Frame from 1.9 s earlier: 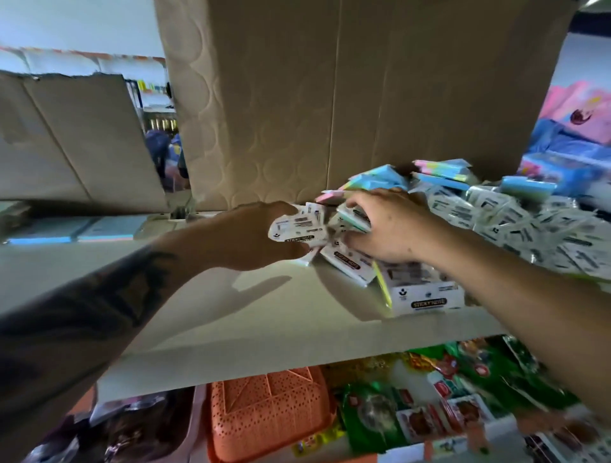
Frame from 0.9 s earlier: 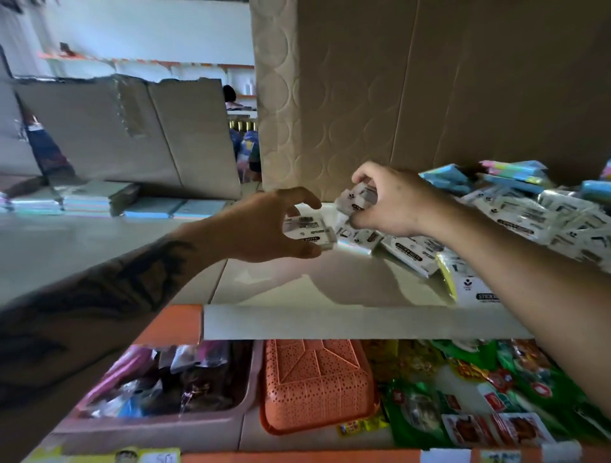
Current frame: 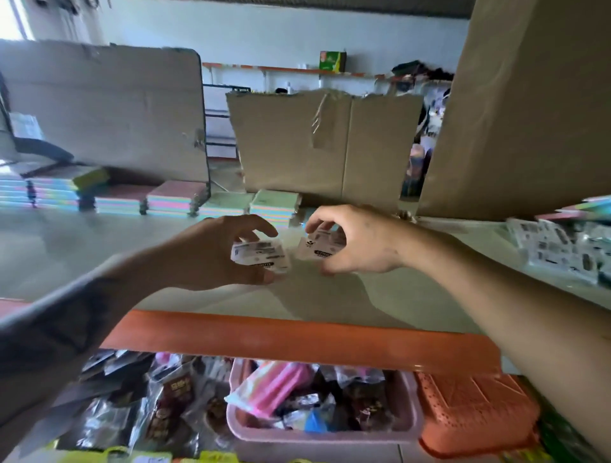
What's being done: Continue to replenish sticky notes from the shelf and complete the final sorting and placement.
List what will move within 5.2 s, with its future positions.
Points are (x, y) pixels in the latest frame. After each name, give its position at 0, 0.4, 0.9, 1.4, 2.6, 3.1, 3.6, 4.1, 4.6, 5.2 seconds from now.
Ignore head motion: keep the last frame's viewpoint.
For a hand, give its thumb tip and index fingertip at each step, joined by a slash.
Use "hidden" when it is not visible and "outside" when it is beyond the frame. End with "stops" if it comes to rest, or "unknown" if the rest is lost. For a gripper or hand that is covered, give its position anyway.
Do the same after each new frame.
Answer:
pink sticky note pack: (260, 254) (216, 259) (208, 251) (217, 242) (217, 256) (223, 244) (223, 244) (222, 255) (193, 254) (184, 252)
green sticky note pack: (322, 244) (290, 260) (272, 250) hidden (296, 261) (275, 235) (249, 221) (270, 228) (260, 239) (225, 189)
left hand: (276, 281)/(280, 236) (224, 284)/(242, 238) (215, 256)/(221, 242) (212, 241)/(221, 236) (220, 278)/(229, 227) (255, 250)/(254, 230) (235, 222)/(239, 217) (239, 283)/(242, 235) (199, 273)/(213, 239) (184, 272)/(204, 234)
right hand: (320, 268)/(306, 233) (287, 283)/(273, 251) (243, 268)/(237, 252) (232, 256)/(236, 213) (288, 288)/(280, 245) (275, 226)/(266, 233) (251, 265)/(249, 199) (266, 266)/(261, 215) (253, 268)/(250, 229) (219, 207)/(225, 186)

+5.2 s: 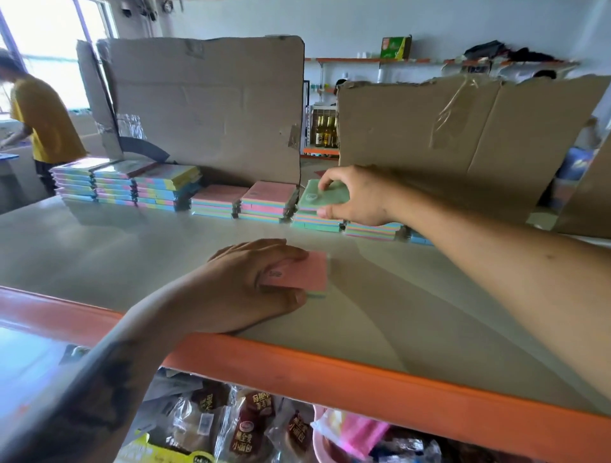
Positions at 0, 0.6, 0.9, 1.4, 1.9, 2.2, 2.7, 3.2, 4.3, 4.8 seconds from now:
pink sticky note pack: (301, 272) (299, 270) (293, 265) (275, 258) (209, 196) (216, 175) (220, 186) stops
left hand: (301, 296)/(309, 247) (304, 296)/(305, 247) (304, 295)/(293, 239) (277, 294)/(275, 223) (124, 254)/(164, 212) (106, 257)/(158, 218) (112, 260)/(160, 218) (199, 243)/(231, 216) outside outside
right hand: (318, 214)/(322, 190) (318, 215)/(318, 191) (315, 263)/(310, 223) (280, 294)/(277, 248) (210, 225)/(214, 196) (218, 194)/(220, 172) (223, 203)/(222, 188) (264, 218)/(268, 196) outside outside

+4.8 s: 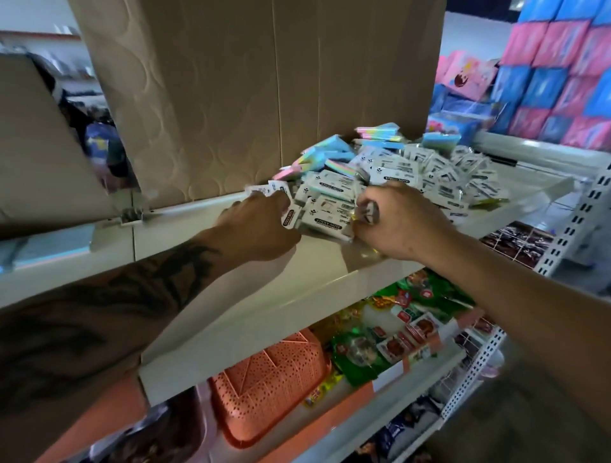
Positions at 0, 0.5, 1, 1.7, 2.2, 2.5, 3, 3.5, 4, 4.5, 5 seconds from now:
green sticky note pack: (286, 212) (95, 271) outside outside outside outside outside outside outside outside outside
multicolor striped sticky note pack: (368, 214) (210, 234) outside outside outside outside outside outside outside outside hidden
left hand: (298, 230)/(290, 209) (112, 309)/(110, 245) outside outside unknown
right hand: (348, 225)/(355, 212) (200, 248)/(214, 247) outside outside outside outside outside outside outside outside outside

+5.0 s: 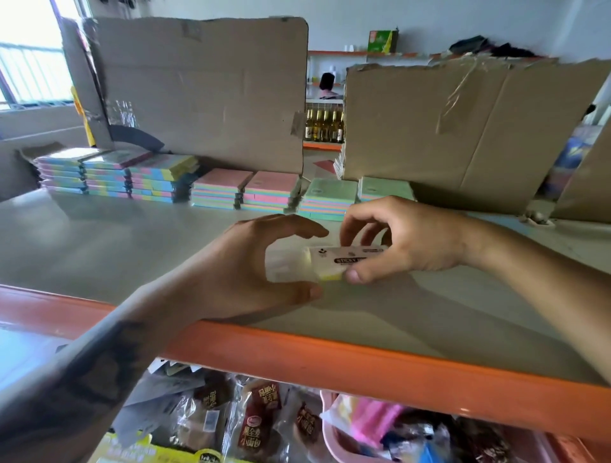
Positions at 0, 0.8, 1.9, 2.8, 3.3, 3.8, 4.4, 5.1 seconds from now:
multicolor striped sticky note pack: (342, 262) (299, 231) (65, 180) (153, 156) (161, 157) stops
left hand: (321, 291)/(326, 232) (286, 213)/(280, 227) (8, 238)/(60, 174) outside/(68, 203) (195, 270)/(233, 227) outside outside outside
right hand: (344, 282)/(343, 248) (314, 275)/(302, 197) (74, 202)/(97, 168) (163, 172)/(160, 154) (237, 283)/(269, 247) outside outside outside

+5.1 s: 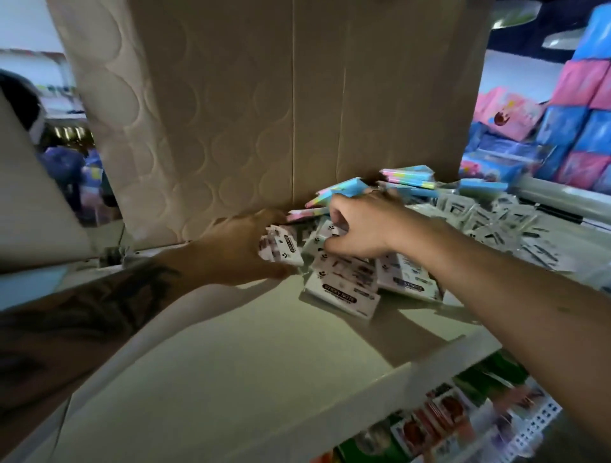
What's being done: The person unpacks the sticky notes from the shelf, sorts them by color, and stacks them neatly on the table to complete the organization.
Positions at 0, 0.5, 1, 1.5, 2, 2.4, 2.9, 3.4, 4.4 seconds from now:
green sticky note pack: (281, 245) (169, 280) outside hidden hidden hidden hidden hidden outside
green sticky note pack: (325, 236) (261, 263) hidden hidden hidden hidden hidden hidden hidden
left hand: (299, 267)/(292, 217) (200, 320)/(176, 241) outside unknown
right hand: (323, 244)/(336, 226) (243, 291)/(233, 237) outside unknown

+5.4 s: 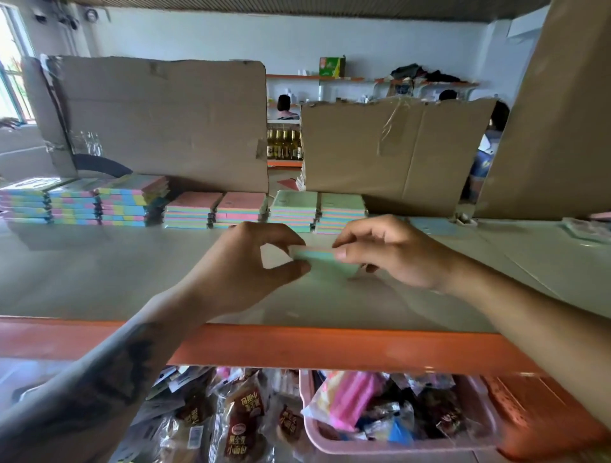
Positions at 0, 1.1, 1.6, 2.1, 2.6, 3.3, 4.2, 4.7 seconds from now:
green sticky note pack: (325, 262) (343, 185) (340, 198) stops
white-backed sticky note pack: hidden hidden hidden hidden hidden outside (460, 255) (322, 268)
white-backed sticky note pack: hidden hidden hidden hidden hidden outside (554, 250) (388, 267)
left hand: (306, 266)/(303, 253) (302, 292)/(290, 251) (298, 294)/(293, 252) (332, 283)/(322, 243) outside/(563, 245) outside (486, 274)/(445, 231) (361, 282)/(309, 257)
right hand: (336, 254)/(336, 263) (342, 205)/(343, 177) (341, 214)/(336, 199) (359, 234)/(354, 203) outside/(610, 246) outside (567, 280)/(528, 238) (394, 292)/(373, 259)

